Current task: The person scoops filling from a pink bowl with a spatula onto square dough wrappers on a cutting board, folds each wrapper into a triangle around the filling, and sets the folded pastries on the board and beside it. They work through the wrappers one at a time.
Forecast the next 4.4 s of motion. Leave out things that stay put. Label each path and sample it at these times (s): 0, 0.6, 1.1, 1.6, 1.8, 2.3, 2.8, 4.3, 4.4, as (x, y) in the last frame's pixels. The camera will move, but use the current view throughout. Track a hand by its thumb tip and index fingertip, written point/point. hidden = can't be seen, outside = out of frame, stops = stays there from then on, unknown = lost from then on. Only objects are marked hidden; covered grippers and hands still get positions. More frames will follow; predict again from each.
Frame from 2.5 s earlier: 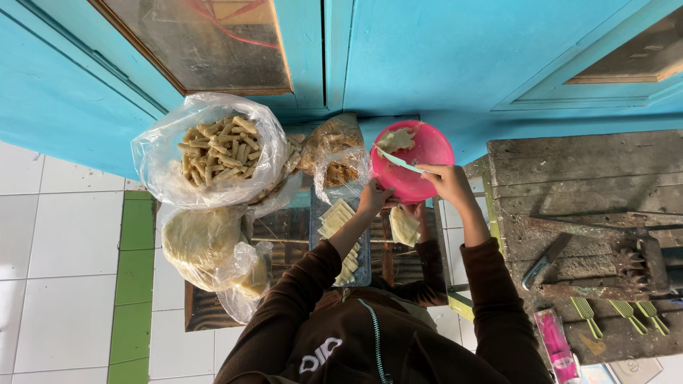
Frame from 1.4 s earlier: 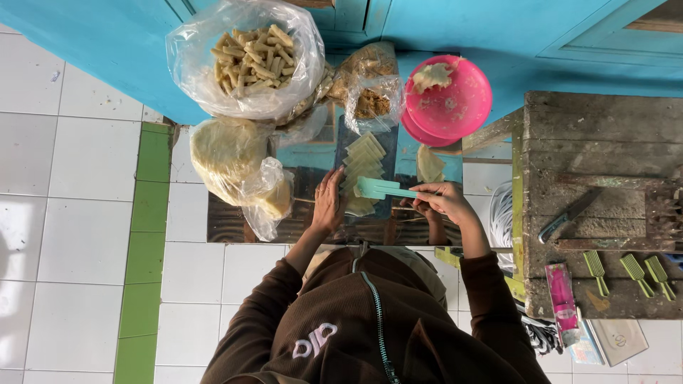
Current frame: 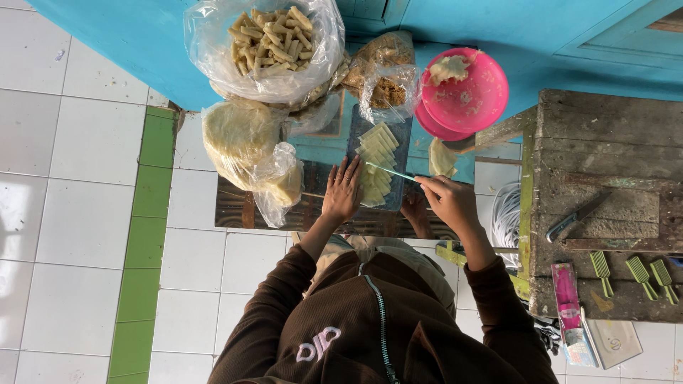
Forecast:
mint green spatula: (397, 174) (402, 179) (398, 173) (401, 158) (401, 157) (401, 150) (403, 146) (394, 152) (395, 151)
left hand: (360, 187)/(359, 162) (362, 186)/(360, 160) (359, 188)/(358, 160) (356, 189)/(357, 163) (358, 188)/(357, 163) (361, 166)/(363, 144) (358, 145)/(362, 136) (366, 147)/(373, 109) (367, 147)/(373, 108)
right hand: (423, 186)/(419, 178) (427, 189)/(424, 181) (421, 183)/(418, 175) (422, 169)/(421, 161) (422, 165)/(420, 158) (424, 152)/(420, 147) (424, 148)/(421, 144) (416, 168)/(414, 159) (417, 165)/(415, 156)

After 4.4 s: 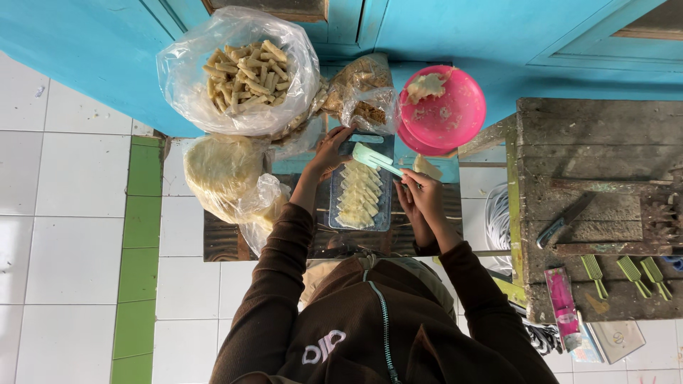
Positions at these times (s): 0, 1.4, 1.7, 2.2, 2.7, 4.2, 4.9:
mint green spatula: (383, 164) (390, 158) (400, 164) (458, 130) (393, 181) (406, 181) (389, 192)
left hand: (355, 161)/(357, 124) (353, 159)/(356, 122) (353, 159)/(356, 122) (354, 157)/(355, 121) (340, 182)/(342, 162) (350, 182)/(349, 159) (349, 185)/(347, 162)
right hand: (406, 177)/(403, 168) (406, 176)/(406, 168) (415, 186)/(415, 177) (462, 158)/(464, 148) (415, 201)/(413, 193) (424, 180)/(421, 176) (406, 190)/(402, 190)

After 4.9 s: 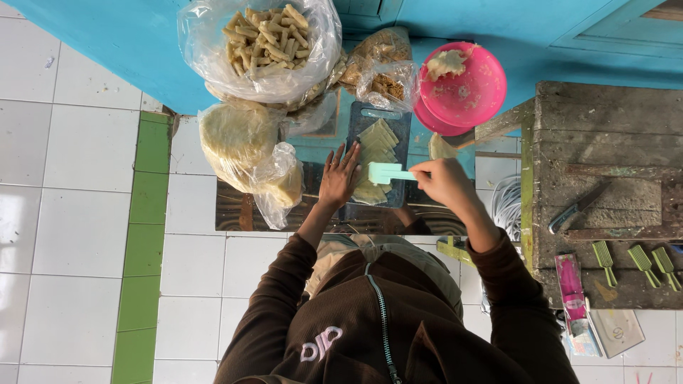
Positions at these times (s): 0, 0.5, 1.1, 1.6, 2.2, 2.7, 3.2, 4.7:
mint green spatula: (400, 175) (407, 179) (396, 184) (404, 185) (486, 99) (465, 120) stops
small clear plastic spoon: hidden hidden hidden hidden hidden (400, 109) (389, 106) (386, 211)
left hand: (359, 168)/(358, 144) (359, 177)/(358, 153) (354, 182)/(352, 157) (357, 191)/(351, 163) (351, 190)/(349, 178) (356, 202)/(349, 197) (356, 203)/(349, 199) (355, 209)/(347, 198)
right hand: (417, 173)/(413, 173) (425, 180)/(421, 177) (415, 186)/(411, 181) (427, 186)/(423, 184) (496, 121)/(492, 112) (421, 125)/(423, 121) (400, 112)/(405, 110) (398, 214)/(395, 210)

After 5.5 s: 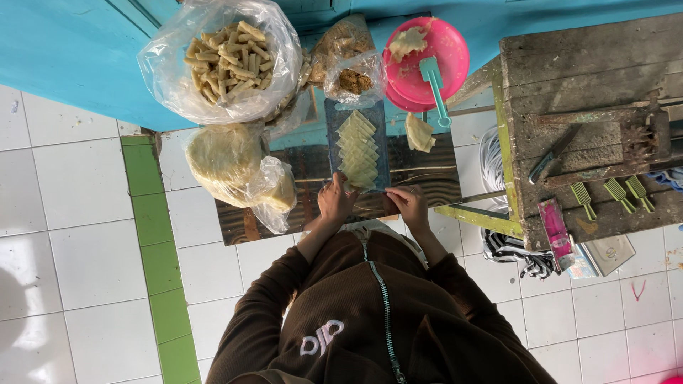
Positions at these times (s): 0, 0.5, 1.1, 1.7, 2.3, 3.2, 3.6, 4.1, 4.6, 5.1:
small clear plastic spoon: (374, 189) (374, 187) (379, 188) (377, 186) (386, 134) (371, 97) stops
left hand: (359, 191)/(343, 178) (361, 192)/(345, 177) (360, 192)/(345, 178) (358, 194)/(344, 178) (355, 188)/(342, 170) (347, 190)/(343, 183) (349, 192)/(347, 183) (353, 191)/(353, 188) (357, 181)/(355, 179) (357, 181)/(351, 176)
right hand: (390, 194)/(388, 189) (390, 192)/(388, 187) (396, 193)/(393, 188) (394, 192)/(392, 187) (400, 136)/(400, 130) (373, 186)/(380, 183) (368, 187)/(371, 182) (366, 194)/(362, 185) (364, 183)/(363, 179) (361, 183)/(363, 178)

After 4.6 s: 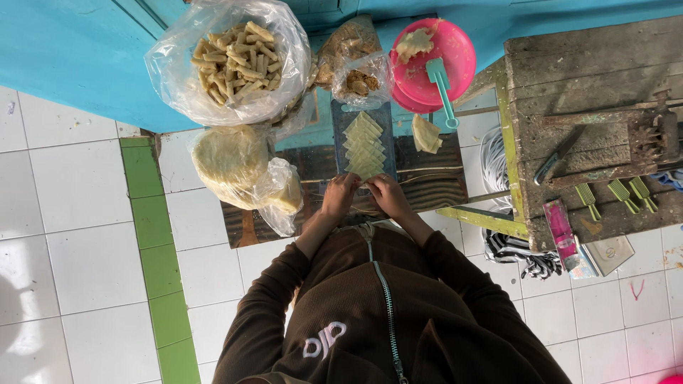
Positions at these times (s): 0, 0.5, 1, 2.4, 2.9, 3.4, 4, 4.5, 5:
thin dough wrapper: (364, 182) (360, 180) (357, 184) (361, 180) (362, 177) (372, 177) (300, 57) hidden hidden
left hand: (359, 183)/(357, 180) (360, 182)/(354, 177) (353, 189)/(353, 185) (356, 183)/(356, 180) (356, 174)/(350, 171) (352, 181)/(343, 175) (350, 175)/(347, 174) (355, 176)/(348, 170) (357, 178)/(347, 169)
right hand: (367, 184)/(366, 180) (364, 185)/(366, 180) (361, 190)/(363, 185) (365, 186)/(366, 182) (371, 181)/(366, 176) (380, 179)/(377, 173) (340, 75)/(335, 60) (371, 99)/(381, 84) (378, 87)/(381, 83)

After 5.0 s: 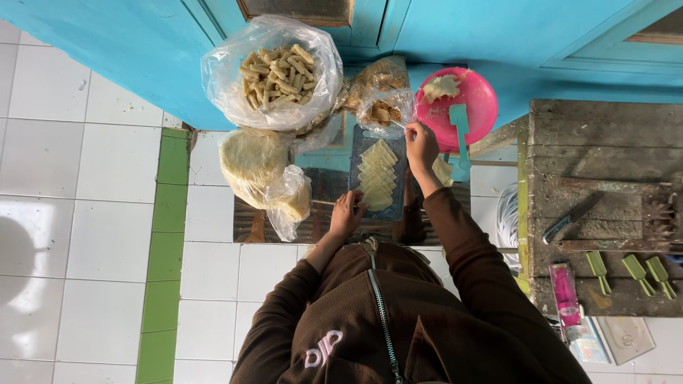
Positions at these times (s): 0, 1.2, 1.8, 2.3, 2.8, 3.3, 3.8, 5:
small clear plastic spoon: (398, 124) (399, 197) (391, 209) (406, 153) (398, 130) stops
right hand: (404, 123)/(407, 120) (411, 205)/(409, 201) (404, 213)/(405, 210) (413, 161)/(415, 157) (387, 187)/(395, 187) (379, 204)/(384, 200) (372, 209)/(375, 200) (376, 203)/(382, 199)

